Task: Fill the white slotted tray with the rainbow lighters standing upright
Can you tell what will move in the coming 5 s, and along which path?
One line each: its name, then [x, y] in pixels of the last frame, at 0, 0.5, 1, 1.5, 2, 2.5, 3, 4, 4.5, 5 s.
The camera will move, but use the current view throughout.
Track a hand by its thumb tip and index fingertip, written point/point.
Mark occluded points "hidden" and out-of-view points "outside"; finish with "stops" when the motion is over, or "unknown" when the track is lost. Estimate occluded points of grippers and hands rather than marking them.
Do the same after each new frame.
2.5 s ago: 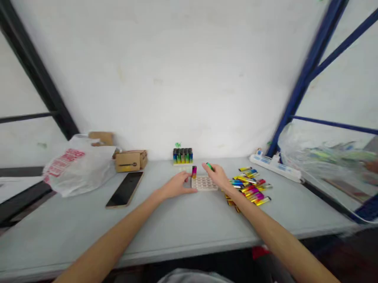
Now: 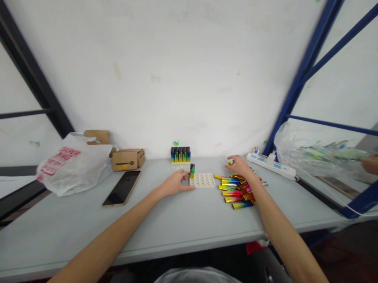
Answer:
silver and gold lighter: [231, 163] [219, 165] [214, 164] [215, 165] [211, 165] [201, 174] [195, 175] stops
magenta and gold lighter: hidden hidden hidden hidden hidden hidden hidden [220, 176] [214, 168] [213, 167]
right hand: [227, 166]/[227, 160] [215, 163]/[215, 163] [209, 164]/[209, 164] [212, 158]/[216, 168] [211, 157]/[207, 170] [199, 169]/[199, 170] [195, 174]/[194, 172] [220, 178]/[221, 177] [210, 165]/[214, 170] unknown

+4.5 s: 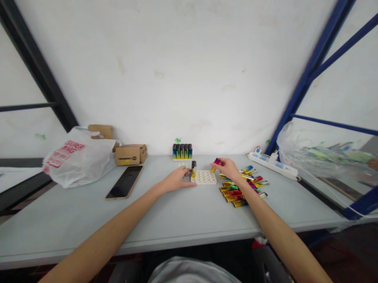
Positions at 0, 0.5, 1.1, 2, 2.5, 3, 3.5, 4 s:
magenta and gold lighter: [215, 165] [214, 164] [214, 164] [195, 174] stops
silver and gold lighter: hidden hidden hidden hidden hidden [240, 173] [229, 159] [226, 164]

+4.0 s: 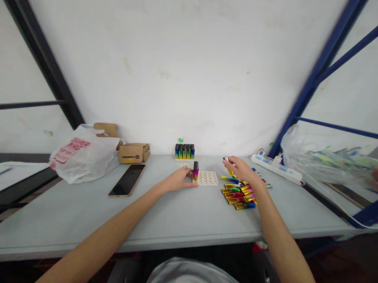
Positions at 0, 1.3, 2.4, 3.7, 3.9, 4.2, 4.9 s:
silver and gold lighter: [229, 166] [217, 172] [197, 177] stops
blue and gold lighter: hidden hidden hidden [228, 159] [224, 162] [223, 166] [209, 167]
right hand: [224, 161]/[228, 168] [212, 167]/[217, 174] [196, 181]/[201, 181] [223, 159]/[223, 159] [217, 160]/[219, 167] [216, 162]/[222, 171] [207, 166]/[209, 172]

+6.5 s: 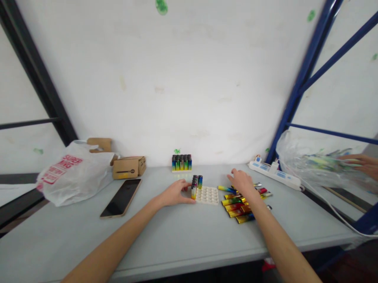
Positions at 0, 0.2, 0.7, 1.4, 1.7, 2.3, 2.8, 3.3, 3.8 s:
silver and gold lighter: hidden hidden [234, 182] [222, 174] [217, 175] [215, 175] [204, 185] [201, 186] [200, 185]
right hand: [228, 175]/[231, 174] [233, 178]/[239, 178] [233, 178]/[237, 176] [217, 169]/[216, 171] [210, 170]/[213, 178] [208, 174]/[214, 182] [202, 180]/[209, 187] [199, 184]/[203, 186] [228, 170]/[233, 175]

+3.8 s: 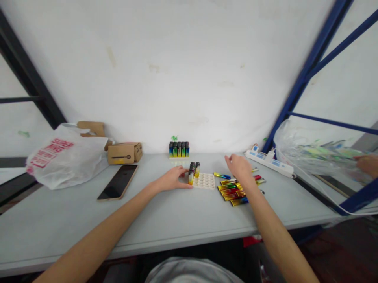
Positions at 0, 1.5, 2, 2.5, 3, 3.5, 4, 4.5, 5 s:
red and gold lighter: hidden [216, 160] [217, 162] [205, 171] [199, 173] stops
silver and gold lighter: hidden [251, 170] [251, 170] [251, 170] [251, 170] [251, 170] [249, 169] [227, 158] [216, 166]
right hand: [225, 158]/[229, 162] [209, 158]/[211, 164] [210, 160]/[216, 168] [201, 165]/[206, 173] [195, 174]/[201, 177] [228, 153]/[230, 158] [245, 166]/[248, 160] [221, 154]/[222, 155] [210, 160]/[218, 169]

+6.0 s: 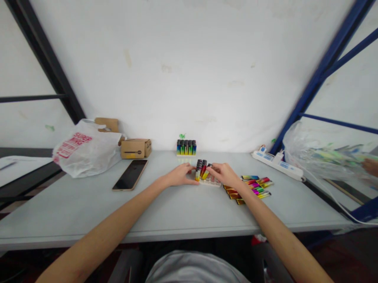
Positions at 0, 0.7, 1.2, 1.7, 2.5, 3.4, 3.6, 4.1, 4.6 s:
pile of rainbow lighters: [250, 189] [250, 189] [245, 187] [238, 177] [238, 176] [235, 175] stops
red and gold lighter: hidden hidden hidden [265, 179] hidden [263, 179] [264, 177] [234, 167] [238, 163]
right hand: [206, 168]/[212, 177] [207, 173]/[211, 177] [236, 196]/[231, 178] [228, 178]/[225, 168] [253, 174]/[250, 166] [261, 182]/[256, 180] [262, 180]/[258, 179] [233, 169]/[229, 168] [233, 164]/[230, 163]

